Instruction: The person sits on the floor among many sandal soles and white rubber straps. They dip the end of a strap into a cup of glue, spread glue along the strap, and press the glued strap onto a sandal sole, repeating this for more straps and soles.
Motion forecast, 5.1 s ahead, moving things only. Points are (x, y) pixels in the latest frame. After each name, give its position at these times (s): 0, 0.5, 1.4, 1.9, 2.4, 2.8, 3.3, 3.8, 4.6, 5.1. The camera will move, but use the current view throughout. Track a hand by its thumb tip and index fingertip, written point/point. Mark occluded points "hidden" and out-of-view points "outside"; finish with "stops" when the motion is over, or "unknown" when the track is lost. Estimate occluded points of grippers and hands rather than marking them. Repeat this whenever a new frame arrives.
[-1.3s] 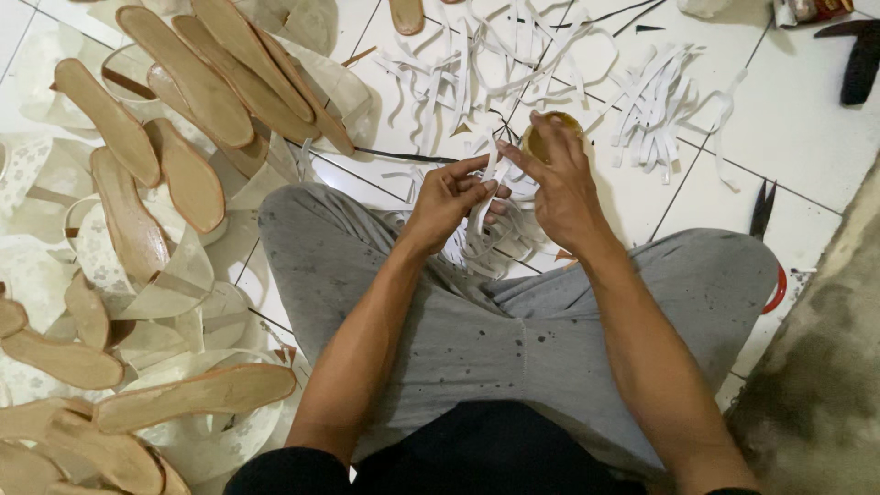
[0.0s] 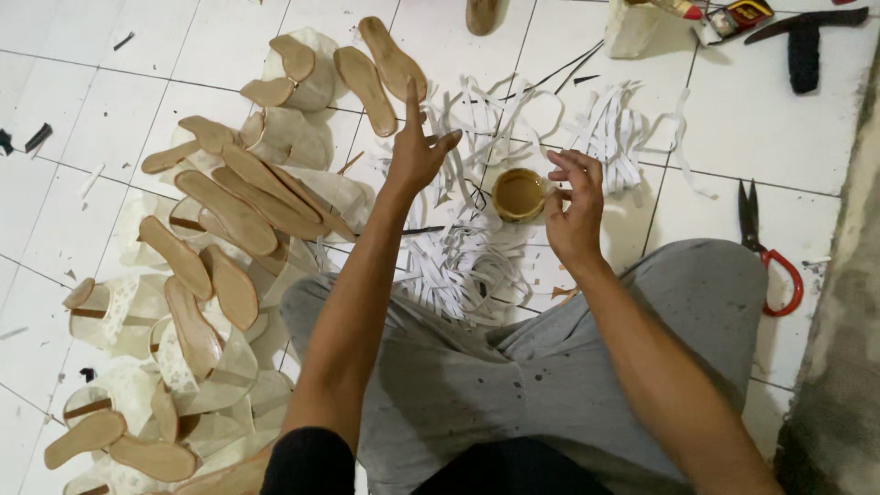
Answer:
cup of yellow glue: (518, 194) (508, 200) (508, 202) (505, 194) (526, 177) (556, 161) (566, 180) (550, 185) stops
left hand: (455, 132)/(405, 72) (489, 217)/(462, 177) (497, 240)/(461, 196) (491, 219)/(448, 186) (519, 227)/(499, 169) (527, 221)/(542, 194) (425, 208)/(432, 209) (435, 228)/(404, 214) (453, 234)/(447, 216) (476, 249)/(473, 239)
right hand: (555, 193)/(548, 155) (520, 205)/(557, 170) (502, 219)/(569, 158) (498, 226)/(552, 150) (523, 198)/(603, 138) (545, 180)/(631, 127) (542, 220)/(618, 149) (498, 250)/(491, 196) (483, 249)/(484, 194) (493, 239)/(488, 201)

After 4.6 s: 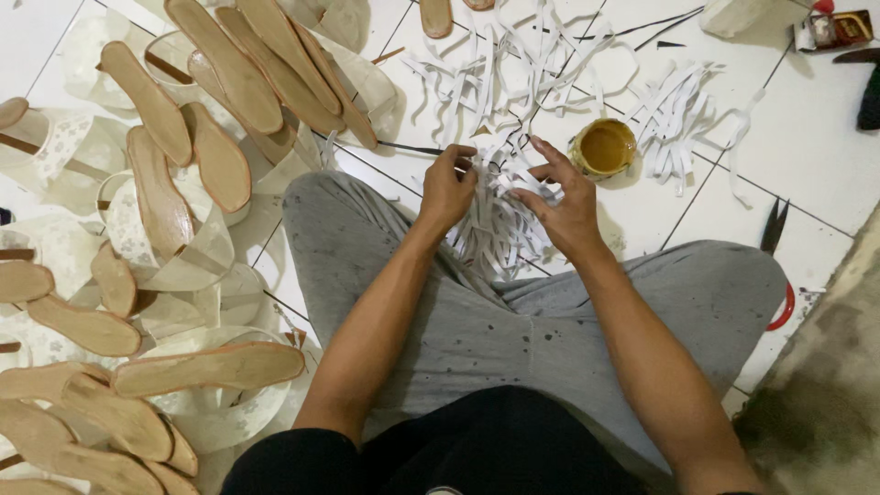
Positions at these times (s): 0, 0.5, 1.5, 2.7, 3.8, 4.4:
white rubber strap: hidden hidden (502, 170) (435, 166) (497, 179) (496, 172)
left hand: (473, 171)/(472, 151) (490, 195)/(489, 183) (506, 177)/(513, 148) (425, 123)/(436, 112) (494, 170)/(503, 155) (485, 153)/(470, 127)
right hand: (510, 196)/(533, 137) (519, 188)/(528, 147) (535, 174)/(561, 123) (554, 168)/(563, 132) (554, 191)/(516, 148) (505, 195)/(542, 127)

